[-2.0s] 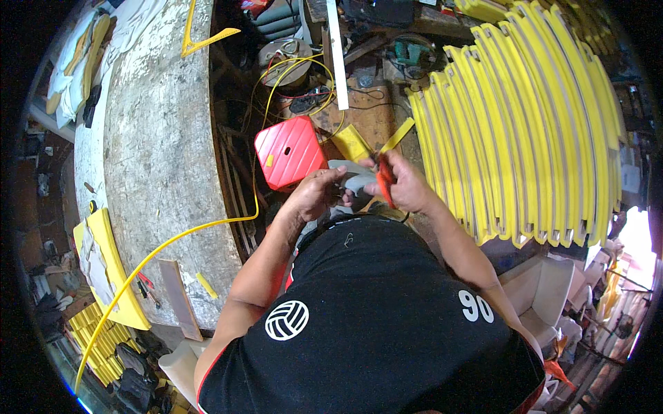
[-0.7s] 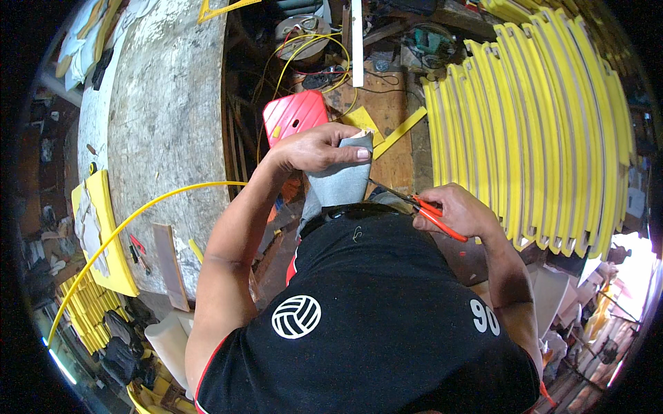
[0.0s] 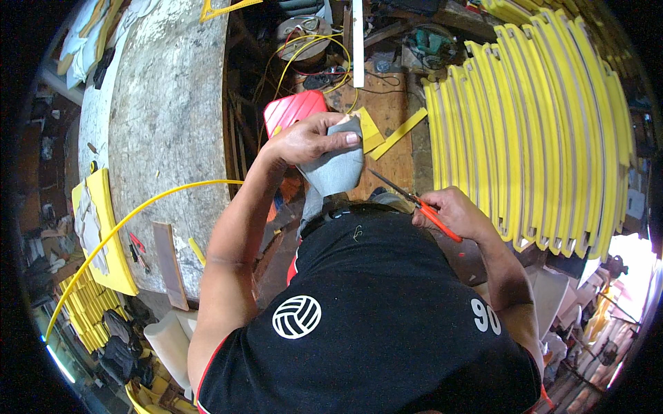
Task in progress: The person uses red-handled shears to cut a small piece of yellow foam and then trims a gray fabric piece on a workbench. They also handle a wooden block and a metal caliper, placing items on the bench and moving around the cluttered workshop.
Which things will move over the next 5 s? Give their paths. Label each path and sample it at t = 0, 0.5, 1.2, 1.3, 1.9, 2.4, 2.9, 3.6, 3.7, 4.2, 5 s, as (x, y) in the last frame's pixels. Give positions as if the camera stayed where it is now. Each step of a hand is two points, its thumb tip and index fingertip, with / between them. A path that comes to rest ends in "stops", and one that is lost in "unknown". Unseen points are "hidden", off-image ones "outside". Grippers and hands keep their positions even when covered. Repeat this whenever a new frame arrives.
red-handled shears: (416, 202) (413, 195) (436, 161) (432, 138) (458, 122) (441, 130) (425, 139) (424, 124) (426, 124) (432, 123) (440, 129)
gray fabric piece: (336, 162) (347, 135) (359, 138) (371, 142) (396, 149) (391, 144) (382, 140) (391, 131) (392, 130) (392, 122) (382, 114)
left hand: (357, 138)/(358, 145) (343, 101)/(350, 108) (350, 124)/(355, 121) (362, 130)/(368, 129) (356, 145)/(370, 126) (378, 138)/(379, 116) (374, 139)/(377, 131) (381, 141)/(382, 127) (382, 141)/(386, 124) (383, 143)/(388, 120) (365, 150)/(368, 150)
right hand: (413, 224)/(418, 216) (405, 212)/(411, 198) (421, 175)/(421, 169) (412, 158)/(416, 151) (430, 139)/(432, 120) (413, 148)/(421, 126) (408, 150)/(416, 130) (401, 131)/(413, 124) (402, 131)/(413, 123) (404, 133)/(410, 121) (412, 133)/(417, 130)

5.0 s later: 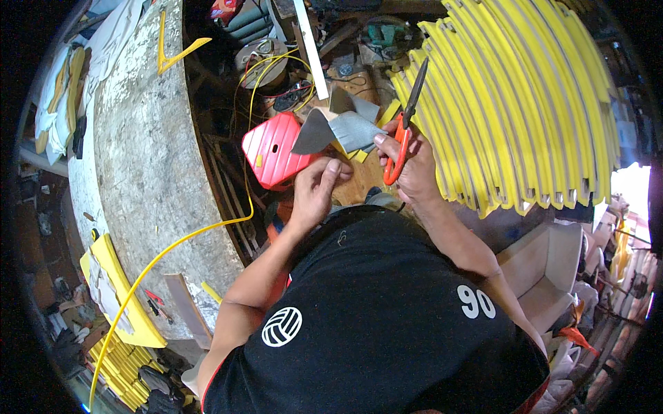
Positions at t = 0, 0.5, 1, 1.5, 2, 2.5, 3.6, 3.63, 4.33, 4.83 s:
red-handled shears: (404, 125) (396, 136) (401, 184) (400, 181) (398, 180) (391, 180) (402, 188) (402, 188) (401, 189) (397, 188)
gray fabric piece: (344, 126) (340, 135) (329, 125) (337, 132) (328, 121) (334, 125) (342, 139) (342, 139) (341, 138) (325, 126)
left hand: (337, 165)/(341, 164) (346, 148)/(351, 136) (338, 137)/(341, 130) (348, 145)/(351, 147) (338, 136)/(344, 141) (345, 138)/(350, 145) (345, 158)/(346, 151) (346, 160)/(346, 152) (343, 158)/(344, 147) (328, 139)/(329, 138)
right hand: (378, 137)/(382, 132) (378, 153)/(383, 143) (395, 199)/(401, 200) (397, 197)/(399, 195) (392, 194)/(403, 197) (384, 193)/(397, 196) (399, 200)/(414, 200) (398, 200)/(413, 200) (395, 204)/(409, 205) (391, 201)/(402, 202)

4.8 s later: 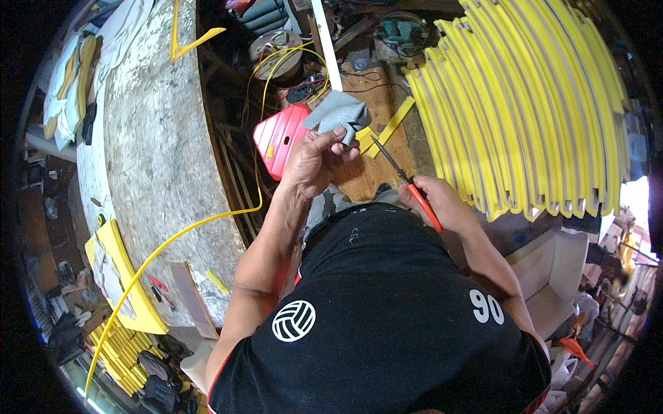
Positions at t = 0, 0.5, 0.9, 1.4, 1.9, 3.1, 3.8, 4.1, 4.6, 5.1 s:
red-handled shears: (408, 182) (405, 172) (412, 176) (403, 172) (403, 174) (463, 192) (445, 167) (432, 166) (419, 164) (409, 159)
gray fabric piece: (339, 115) (342, 120) (339, 109) (351, 117) (352, 120) (402, 194) (442, 201) (433, 199) (425, 197) (420, 190)
left hand: (341, 129)/(343, 127) (348, 130)/(350, 131) (348, 127)/(348, 126) (367, 141)/(364, 136) (356, 135)/(360, 142) (388, 156)/(385, 151) (452, 164)/(448, 165) (436, 159)/(432, 159) (418, 156)/(415, 157) (407, 153)/(404, 156)
right hand: (402, 194)/(413, 196) (408, 187)/(401, 191) (408, 191)/(410, 187) (396, 184)/(407, 187) (397, 185)/(407, 192) (458, 207)/(458, 204) (499, 207)/(493, 204) (561, 238)/(566, 246) (569, 244)/(576, 248) (571, 241)/(577, 242)

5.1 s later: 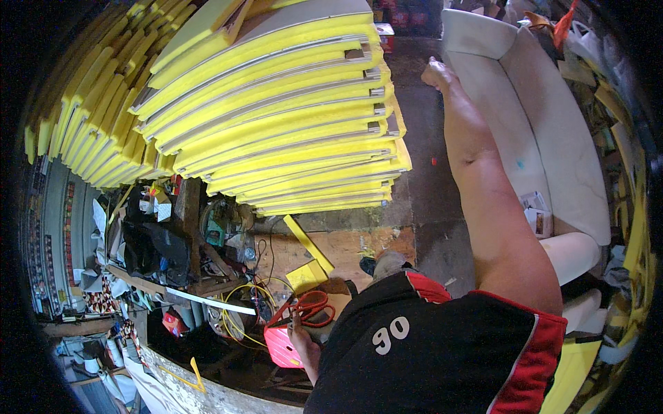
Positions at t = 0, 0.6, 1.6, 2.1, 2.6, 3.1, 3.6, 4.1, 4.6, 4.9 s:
left hand: (292, 315)/(297, 313) (298, 311)/(302, 308) (304, 310)/(307, 305) (303, 315)/(307, 311) (305, 313)/(306, 308) stops
right hand: (432, 73)/(435, 58) (424, 179)/(427, 168) (403, 247)/(408, 246) (398, 242)/(402, 240) (400, 244)/(404, 244) stops

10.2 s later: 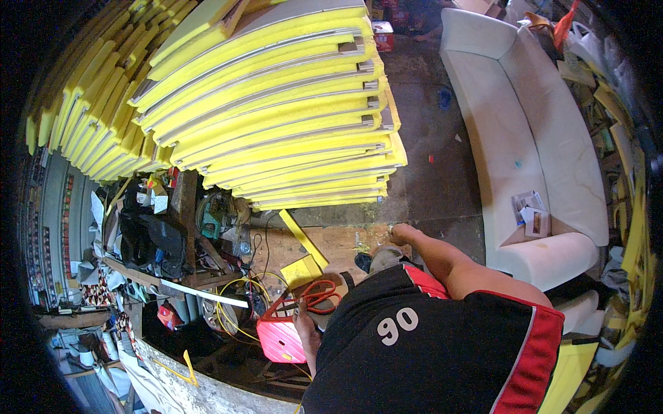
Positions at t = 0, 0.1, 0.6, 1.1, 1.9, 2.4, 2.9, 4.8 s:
red-handled shears: (306, 299) (305, 300) (305, 298) (309, 296) (304, 296) (303, 291) (303, 280) (317, 369)
gray fabric piece: (328, 294) (328, 295) (328, 293) (330, 290) (330, 289) (321, 307) (316, 307) (322, 397)
left hand: (300, 301)/(303, 296) (299, 301)/(302, 297) (300, 299)/(302, 296) (303, 296)/(305, 294) (295, 296)/(297, 293) (295, 292)/(296, 288) (299, 313)/(300, 306) (324, 403)/(319, 398)
right hand: (391, 240)/(395, 239) (391, 240)/(396, 239) (392, 241)/(396, 239) (392, 238)/(396, 237) (347, 254)/(344, 247) (325, 291)/(310, 283) (314, 286)/(306, 278) (327, 378)/(322, 370)

